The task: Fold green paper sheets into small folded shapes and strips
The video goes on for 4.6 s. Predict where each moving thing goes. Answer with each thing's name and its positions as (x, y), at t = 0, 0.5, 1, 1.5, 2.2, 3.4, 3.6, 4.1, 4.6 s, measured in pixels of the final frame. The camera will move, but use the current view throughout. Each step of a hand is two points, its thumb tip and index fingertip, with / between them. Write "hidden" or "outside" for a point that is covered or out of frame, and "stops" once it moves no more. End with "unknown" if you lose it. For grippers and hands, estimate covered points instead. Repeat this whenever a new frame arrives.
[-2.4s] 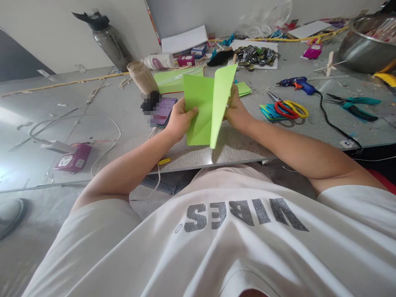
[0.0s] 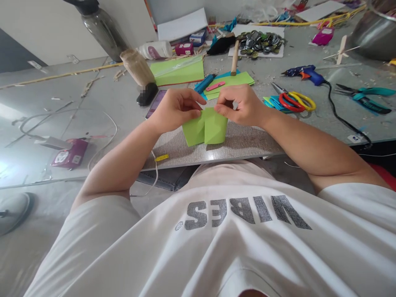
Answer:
green paper sheet: (205, 126) (207, 135) (206, 133) (206, 134) (211, 135) (214, 131) (214, 131) (205, 144) (205, 142)
left hand: (201, 118)/(199, 104) (209, 120)/(204, 114) (207, 120)/(204, 113) (211, 126)/(204, 111) (210, 125)/(206, 120) (212, 122)/(204, 118) (212, 121)/(204, 118) (212, 130)/(206, 129) (208, 125)/(204, 126)
right hand: (208, 111)/(220, 112) (204, 115)/(215, 114) (203, 116)/(215, 113) (215, 124)/(225, 117) (205, 117)/(218, 107) (206, 107)/(219, 99) (208, 107)/(220, 102) (217, 133)/(226, 126) (212, 129)/(220, 110)

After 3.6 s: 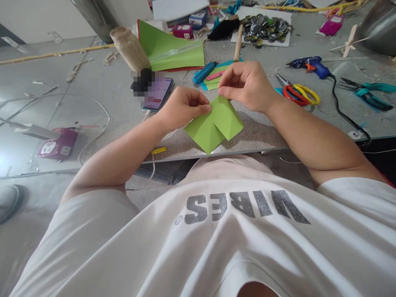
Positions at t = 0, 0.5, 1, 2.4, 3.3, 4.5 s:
green paper sheet: (214, 124) (204, 137) (205, 135) (202, 80) (203, 82) (213, 75)
left hand: (212, 112)/(204, 109) (212, 122)/(206, 121) (208, 117)/(203, 117) (202, 78)/(188, 90) (203, 76)/(183, 84) (195, 76)/(186, 84)
right hand: (209, 97)/(222, 92) (218, 126)/(228, 118) (213, 121)/(221, 101) (203, 102)/(212, 112) (211, 95)/(207, 103) (205, 86)/(211, 73)

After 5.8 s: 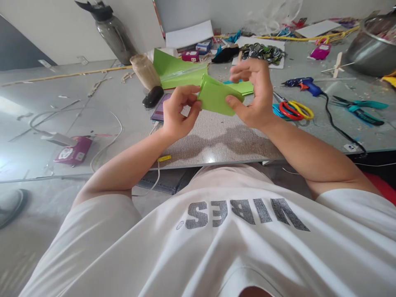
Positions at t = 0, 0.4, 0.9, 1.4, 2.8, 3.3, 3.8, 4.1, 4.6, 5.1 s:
green paper sheet: (218, 97) (217, 113) (205, 125) (207, 126) (204, 127) (202, 127) (204, 131) (203, 130) (201, 128) (215, 121)
left hand: (197, 106)/(198, 91) (199, 111)/(199, 99) (209, 125)/(204, 110) (213, 131)/(204, 107) (215, 126)/(212, 123) (215, 126)/(209, 124) (217, 141)/(209, 127) (215, 137)/(208, 125) (213, 144)/(207, 123) (206, 130)/(206, 119)
right hand: (221, 98)/(228, 73) (213, 111)/(218, 104) (216, 130)/(212, 127) (219, 127)/(216, 123) (215, 127)/(219, 117) (216, 124)/(214, 122) (220, 127)/(215, 128) (220, 128)/(213, 127) (218, 128)/(212, 128) (224, 120)/(223, 120)

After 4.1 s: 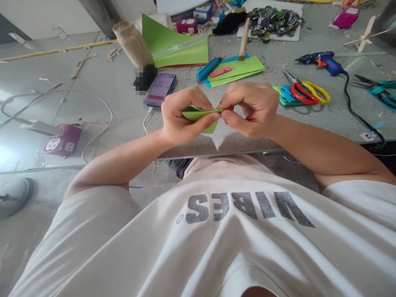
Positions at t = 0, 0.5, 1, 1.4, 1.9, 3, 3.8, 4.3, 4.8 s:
green paper sheet: (202, 116) (200, 114) (217, 106) (216, 103) (203, 116) (203, 116) (209, 118) (205, 113) (203, 114)
left hand: (216, 125)/(208, 111) (214, 133)/(206, 109) (206, 117)/(205, 102) (206, 113)/(209, 98) (222, 126)/(224, 113) (220, 128)/(223, 115) (220, 133)/(224, 121) (218, 125)/(221, 112) (217, 121)/(222, 112)
right hand: (222, 115)/(213, 113) (219, 113)/(212, 114) (227, 104)/(225, 105) (227, 101)/(227, 99) (222, 117)/(211, 114) (228, 112)/(217, 113) (225, 121)/(226, 122) (222, 113)/(222, 110) (218, 110)/(217, 109)

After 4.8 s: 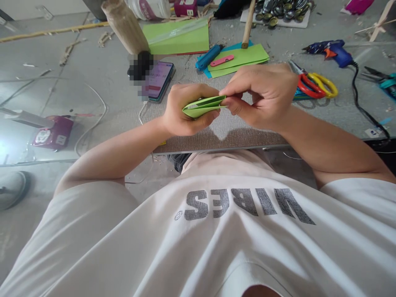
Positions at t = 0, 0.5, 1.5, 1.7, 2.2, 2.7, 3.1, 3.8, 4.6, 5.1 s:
green paper sheet: (203, 106) (202, 106) (203, 107) (203, 105) (203, 102) (204, 100) (204, 99) (211, 88) (211, 90) (212, 91)
left hand: (218, 114)/(223, 104) (218, 113)/(223, 102) (220, 113)/(224, 105) (220, 114)/(220, 104) (219, 105)/(208, 96) (218, 110)/(214, 98) (220, 112)/(219, 97) (200, 87)/(201, 76) (204, 83)/(200, 74) (195, 85)/(193, 76)
right hand: (219, 102)/(218, 100) (220, 99)/(217, 100) (213, 106)/(218, 104) (214, 102)/(218, 102) (218, 106)/(217, 101) (222, 97)/(222, 102) (213, 96)/(223, 103) (218, 78)/(228, 85) (219, 83)/(221, 89) (217, 84)/(226, 91)

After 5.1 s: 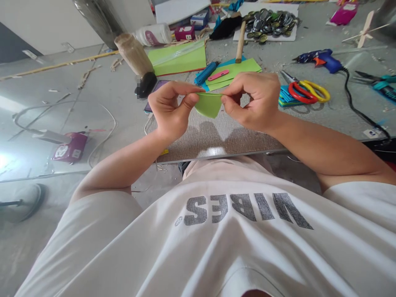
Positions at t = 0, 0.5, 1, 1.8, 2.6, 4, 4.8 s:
green paper sheet: (209, 104) (210, 100) (223, 114) (214, 107) (217, 91) (219, 95) (212, 99)
left hand: (193, 100)/(191, 92) (199, 97)/(189, 95) (215, 107)/(206, 110) (206, 97)/(199, 98) (195, 91)/(186, 89) (204, 91)/(195, 92) (215, 111)/(209, 113)
right hand: (213, 98)/(222, 103) (221, 91)/(224, 95) (206, 92)/(221, 100) (207, 101)/(213, 105) (211, 84)/(222, 79) (230, 65)/(240, 77) (204, 93)/(217, 93)

